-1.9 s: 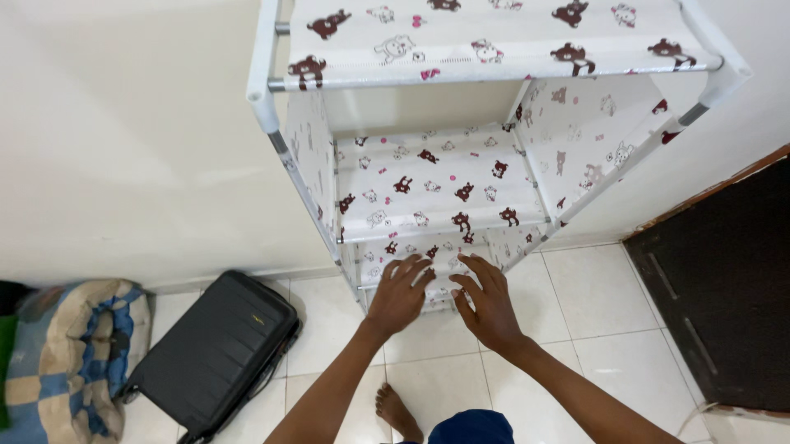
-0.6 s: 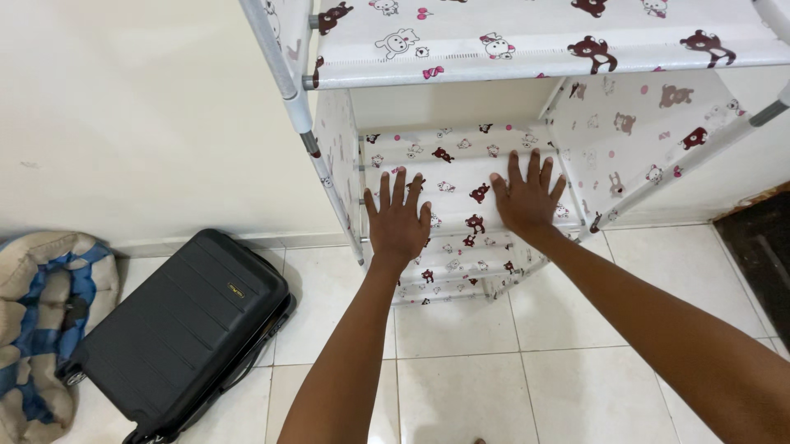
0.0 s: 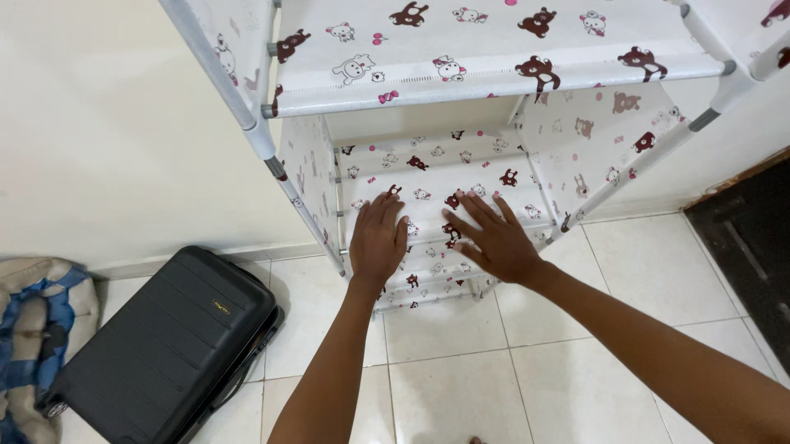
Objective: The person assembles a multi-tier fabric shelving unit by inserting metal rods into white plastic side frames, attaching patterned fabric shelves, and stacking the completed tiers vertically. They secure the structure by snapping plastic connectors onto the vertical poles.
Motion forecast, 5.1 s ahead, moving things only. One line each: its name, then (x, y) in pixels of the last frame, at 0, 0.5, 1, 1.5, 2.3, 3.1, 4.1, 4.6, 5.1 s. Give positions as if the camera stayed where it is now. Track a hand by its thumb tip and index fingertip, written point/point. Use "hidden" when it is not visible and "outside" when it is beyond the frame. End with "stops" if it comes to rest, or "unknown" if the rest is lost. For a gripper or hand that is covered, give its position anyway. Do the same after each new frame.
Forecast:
left hand: (403, 215)/(397, 198) (419, 297)/(421, 283) (415, 269)/(408, 258) (418, 268)/(413, 254) (421, 269)/(420, 255) (439, 283)/(429, 259) (428, 322)/(413, 303) (429, 319)/(417, 306) (419, 320)/(405, 304)
right hand: (464, 237)/(464, 198) (445, 299)/(446, 270) (427, 277)/(425, 249) (440, 264)/(446, 232) (461, 268)/(480, 239) (464, 277)/(465, 252) (449, 303)/(450, 281) (431, 292)/(428, 271) (443, 309)/(442, 289)

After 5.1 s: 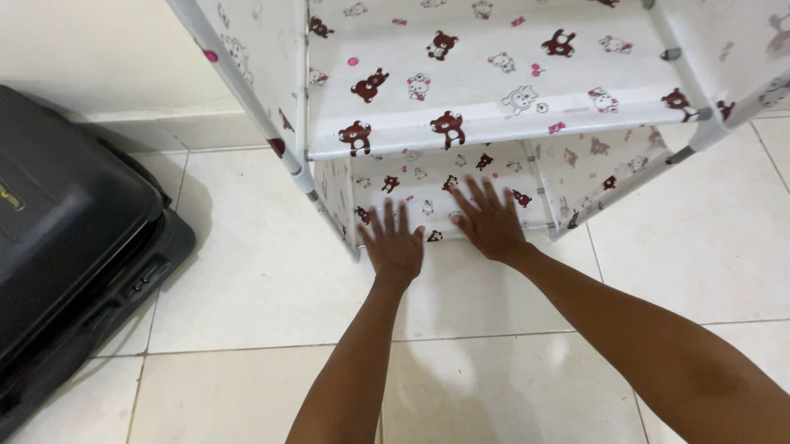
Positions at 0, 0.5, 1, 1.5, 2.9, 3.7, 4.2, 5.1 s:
bear-patterned fabric shelving unit: (481, 80) (481, 80) (481, 80) outside hidden hidden hidden hidden
left hand: (420, 230)/(399, 204) (420, 200)/(416, 180) unknown
right hand: (459, 218)/(462, 187) (491, 174)/(493, 172) unknown

